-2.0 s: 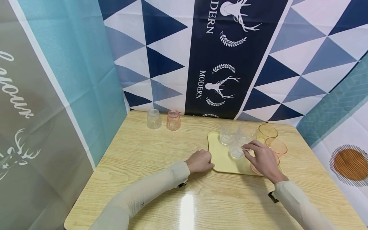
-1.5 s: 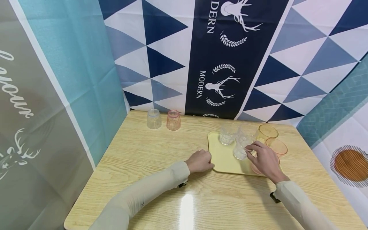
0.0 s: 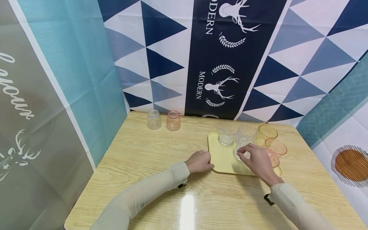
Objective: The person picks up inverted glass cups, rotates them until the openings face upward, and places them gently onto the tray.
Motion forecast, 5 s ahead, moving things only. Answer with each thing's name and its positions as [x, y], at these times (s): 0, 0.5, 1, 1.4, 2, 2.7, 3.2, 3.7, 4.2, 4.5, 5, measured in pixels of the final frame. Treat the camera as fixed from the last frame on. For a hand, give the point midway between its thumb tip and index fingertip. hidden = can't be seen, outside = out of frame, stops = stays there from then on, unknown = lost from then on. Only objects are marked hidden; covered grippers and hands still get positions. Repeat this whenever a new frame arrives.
left hand: [215, 168] [216, 167] [215, 167] [215, 167] [213, 160] [196, 129] [189, 117] [183, 114] [182, 115] stops
right hand: [244, 154] [233, 165] [225, 171] stops

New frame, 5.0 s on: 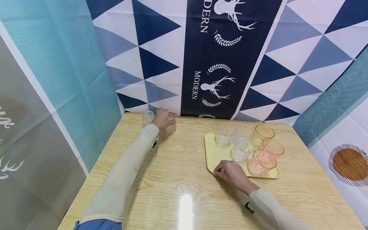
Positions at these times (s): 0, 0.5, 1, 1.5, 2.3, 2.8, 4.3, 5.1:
pink glass cup: [170, 125] [170, 126] [170, 128] [169, 131] [176, 140] [178, 146] [191, 154] [192, 156]
left hand: [177, 119] [176, 121] [177, 122] [177, 124] [184, 131] [187, 136] [195, 145] [194, 152]
right hand: [220, 174] [221, 174] [221, 174] [221, 173] [221, 173] [221, 174] [210, 165] [211, 160]

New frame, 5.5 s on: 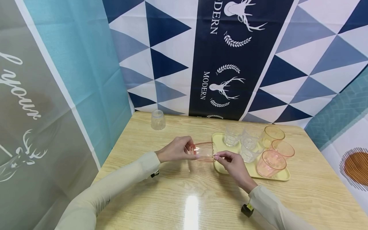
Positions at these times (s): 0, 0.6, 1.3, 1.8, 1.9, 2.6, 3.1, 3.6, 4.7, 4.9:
pink glass cup: [202, 151] [207, 147] [214, 143] [221, 141] [222, 141] stops
left hand: [202, 153] [203, 151] [209, 163] [215, 166] [217, 167] [220, 167] stops
right hand: [221, 157] [225, 153] [230, 148] [234, 147] [234, 147] [232, 147] [231, 147] [231, 147] [226, 165] [224, 169]

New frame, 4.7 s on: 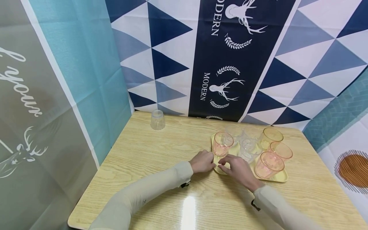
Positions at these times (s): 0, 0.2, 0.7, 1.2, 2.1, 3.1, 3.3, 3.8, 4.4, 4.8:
clear glass cup: [158, 120] [158, 120] [158, 120] [158, 120] hidden [160, 120] [159, 121] [159, 121] [162, 126] [165, 128]
left hand: [219, 167] [218, 166] [218, 167] [208, 153] [176, 117] [166, 117] [166, 118] [166, 119] [169, 121] [173, 122]
right hand: [225, 165] [223, 170] [223, 172] stops

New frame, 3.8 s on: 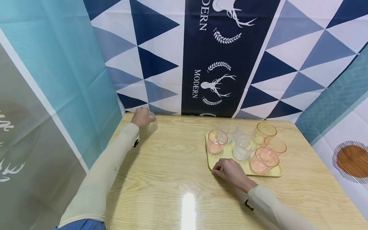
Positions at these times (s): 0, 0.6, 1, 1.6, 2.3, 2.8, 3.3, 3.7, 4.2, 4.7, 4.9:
clear glass cup: [151, 123] [153, 127] [157, 129] [163, 133] [169, 142] [174, 147] [176, 152] [179, 156] [180, 157] [185, 158] [187, 158]
left hand: [157, 119] [161, 121] [165, 122] [171, 124] [179, 133] [183, 137] [187, 142] [189, 146] [191, 147] stops
right hand: [219, 172] [219, 172] [219, 172] [218, 172] [219, 171] [219, 172] [219, 172] [218, 172] [219, 171] [212, 166] [210, 166]

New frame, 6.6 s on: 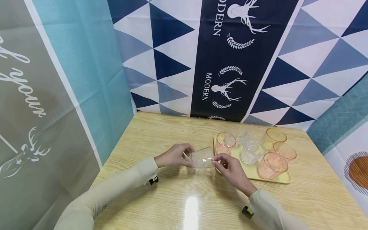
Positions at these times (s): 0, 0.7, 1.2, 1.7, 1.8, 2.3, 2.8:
clear glass cup: [202, 158] [216, 158] [224, 159] [229, 159] [230, 159] [232, 160] [235, 161]
left hand: [200, 159] [199, 162] [208, 165] [214, 167] [214, 167] [217, 168] [220, 169]
right hand: [218, 162] [231, 163] [237, 163] [242, 165] [242, 165] [244, 166] [246, 166]

